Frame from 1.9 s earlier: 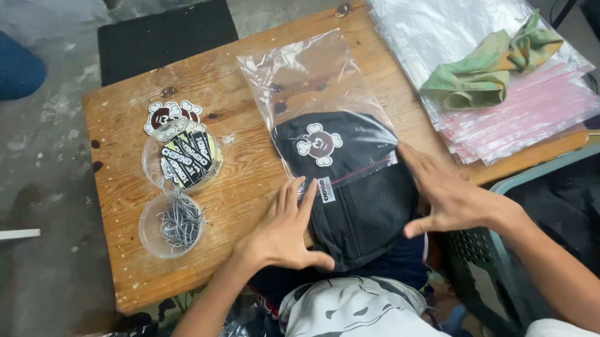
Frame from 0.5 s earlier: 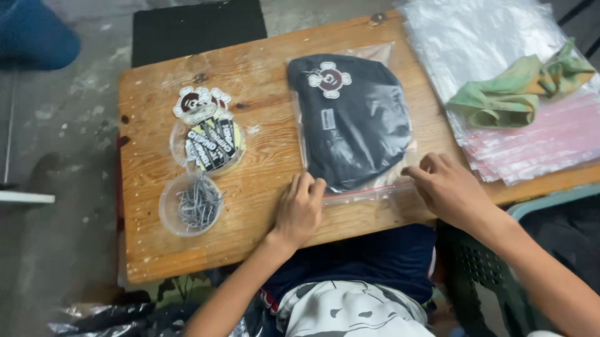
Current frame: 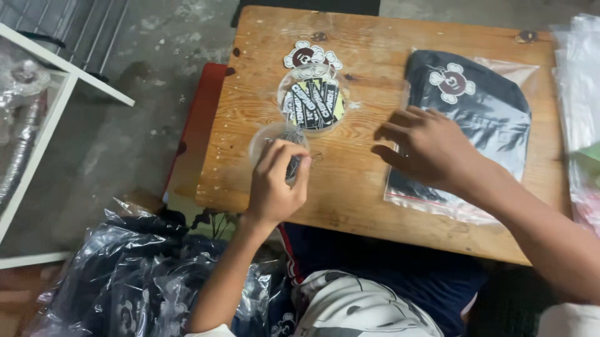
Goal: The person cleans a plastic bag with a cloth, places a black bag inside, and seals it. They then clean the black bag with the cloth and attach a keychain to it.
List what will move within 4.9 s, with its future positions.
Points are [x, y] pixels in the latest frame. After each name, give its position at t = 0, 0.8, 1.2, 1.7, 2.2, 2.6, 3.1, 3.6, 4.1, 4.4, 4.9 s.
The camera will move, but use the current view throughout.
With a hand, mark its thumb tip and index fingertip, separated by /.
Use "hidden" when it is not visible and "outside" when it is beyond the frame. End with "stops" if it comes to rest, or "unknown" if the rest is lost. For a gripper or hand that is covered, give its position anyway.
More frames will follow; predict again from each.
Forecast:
black pouch with skull tag: [469, 122] [469, 122] [469, 122] [488, 123] [485, 120] [480, 118] [469, 122] [467, 124] stops
clear zip plastic bag: [466, 136] [466, 136] [465, 129] [477, 126] [466, 119] [465, 119] [458, 128] [462, 129] stops
black CHIPND logo sticker: hidden [309, 95] [454, 129] [484, 224] [476, 162] [470, 124] [477, 129] stops
left hand: [305, 157]/[309, 157] [308, 112]/[312, 109] [431, 188]/[435, 184] [463, 179]/[458, 176] [476, 181]/[465, 179] [464, 194]/[460, 186] [431, 194]/[439, 178] [431, 197]/[436, 180] [433, 201]/[438, 187] [433, 204]/[439, 187] [437, 204]/[440, 188]
right hand: [375, 150]/[381, 142] [317, 113]/[326, 98] [469, 142]/[471, 137] [493, 272]/[482, 243] [423, 210]/[442, 177] [423, 191]/[456, 140] [524, 216]/[533, 218] [537, 216]/[536, 224] [531, 219]/[534, 224] [516, 216]/[526, 222] [519, 215]/[524, 225]

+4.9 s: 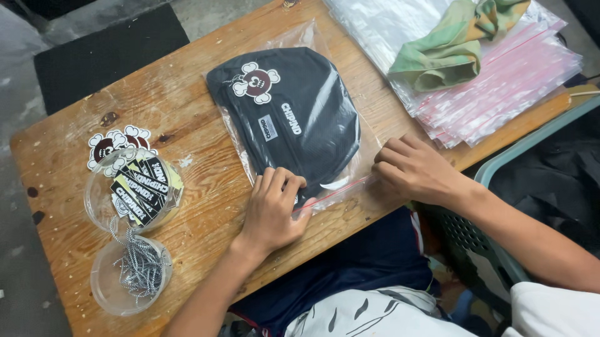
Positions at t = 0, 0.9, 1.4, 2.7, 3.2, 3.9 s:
right hand: [374, 169]/[385, 173] [368, 178]/[375, 177] [364, 181]/[370, 183] [346, 183]/[355, 183] [349, 183]/[359, 186] [340, 190]/[347, 188]

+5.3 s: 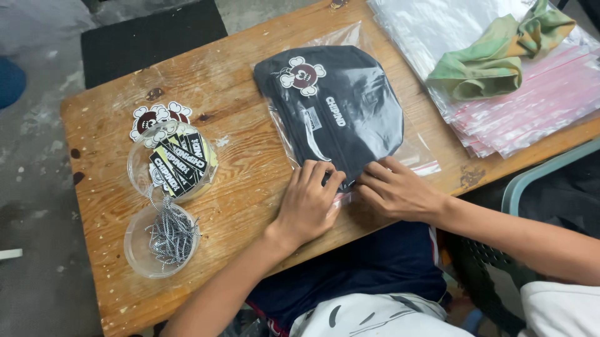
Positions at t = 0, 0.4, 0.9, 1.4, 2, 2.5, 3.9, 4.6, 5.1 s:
black pouch with skull tag: [334, 112] [334, 111] [335, 109] [337, 109] [337, 108] [337, 108] [336, 109] [332, 127] [386, 143]
clear zip plastic bag: [338, 113] [338, 111] [340, 110] [341, 111] [341, 110] [342, 110] [341, 111] [336, 134] [376, 153]
black CHIPND logo sticker: [336, 112] [336, 112] [336, 112] [336, 112] [336, 112] [336, 112] [336, 112] [328, 129] [373, 147]
left hand: [333, 201]/[343, 177] [336, 198]/[344, 175] [334, 196]/[344, 175] [336, 197]/[347, 175] [335, 210]/[349, 177] [340, 216]/[350, 176] [339, 222]/[345, 182] [336, 192]/[344, 171] [373, 189]/[373, 155]
right hand: [360, 191]/[367, 191] [355, 190]/[366, 192] [355, 188]/[365, 190] [351, 193]/[361, 193] [352, 193]/[360, 193] [350, 194]/[358, 194] [341, 201]/[348, 196] [321, 69]/[321, 38] [425, 99]/[442, 93]

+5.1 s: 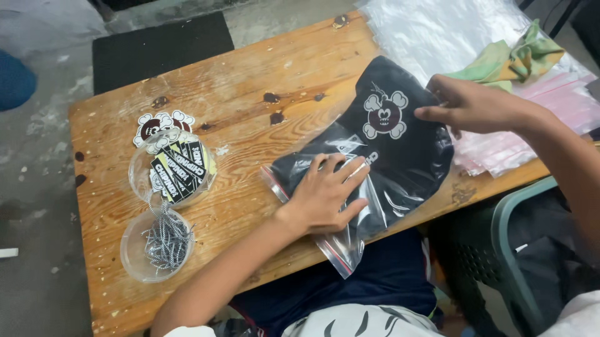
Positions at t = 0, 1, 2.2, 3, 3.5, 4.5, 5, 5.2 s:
black pouch with skull tag: [380, 157] [336, 185] [337, 181] [338, 187] [350, 190] [349, 189] [354, 193] [355, 195]
clear zip plastic bag: [370, 167] [336, 192] [338, 188] [339, 194] [347, 197] [346, 196] [350, 199] [352, 200]
left hand: [366, 202]/[367, 169] [337, 180]/[332, 140] [333, 172]/[341, 135] [337, 194]/[337, 182] [340, 207]/[337, 210] [336, 202]/[341, 209] [349, 205]/[343, 207] [352, 206]/[346, 206]
right hand: [418, 117]/[435, 112] [325, 234]/[333, 155] [327, 238]/[342, 165] [347, 194]/[348, 155] [268, 167]/[284, 159] [276, 171]/[288, 168] [277, 176]/[289, 174] [284, 180]/[292, 175]

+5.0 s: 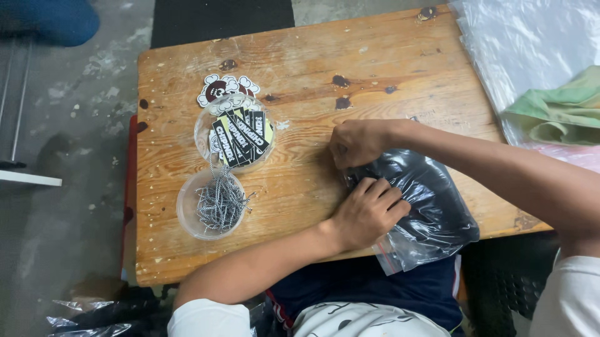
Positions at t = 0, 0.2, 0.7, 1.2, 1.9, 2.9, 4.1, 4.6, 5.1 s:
black pouch with skull tag: [412, 198] [414, 200] [405, 199] [453, 177] outside hidden hidden hidden hidden
clear zip plastic bag: [408, 203] [409, 205] [405, 207] [443, 183] outside hidden hidden hidden hidden
black CHIPND logo sticker: hidden hidden hidden [435, 188] outside hidden hidden hidden hidden
black pouch with white label: hidden hidden hidden hidden hidden hidden outside outside [455, 201]
left hand: [408, 209]/[400, 210] [410, 211]/[403, 209] [355, 186]/[351, 185] [360, 184]/[343, 181] outside outside outside outside [447, 176]/[443, 155]
right hand: [332, 165]/[343, 164] [340, 170]/[346, 167] [370, 192]/[402, 136] [532, 149]/[527, 135] [329, 243]/[331, 224] [579, 302]/[549, 271] outside outside [525, 210]/[524, 194]

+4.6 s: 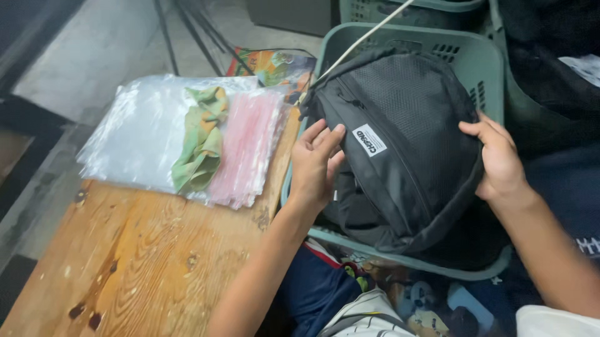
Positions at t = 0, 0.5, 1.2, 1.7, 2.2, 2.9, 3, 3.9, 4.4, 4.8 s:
black pouch with white label: [398, 150] [182, 293] [163, 310] [159, 314] [159, 308] [157, 313] [153, 317] [162, 314] [150, 304] [138, 317]
green and orange cloth: [200, 139] [200, 139] [200, 139] [200, 139] [200, 139] [183, 148] [197, 143] outside outside outside
left hand: [340, 128]/[325, 121] [129, 320]/[118, 310] [125, 330]/[121, 318] outside outside outside/[111, 335] outside/[103, 336] outside outside outside
right hand: [465, 125]/[458, 106] [224, 233]/[219, 221] [185, 264]/[198, 246] [191, 258]/[201, 242] [192, 258]/[203, 241] [185, 168]/[198, 130] [203, 147]/[210, 129] [80, 303]/[71, 300] outside outside

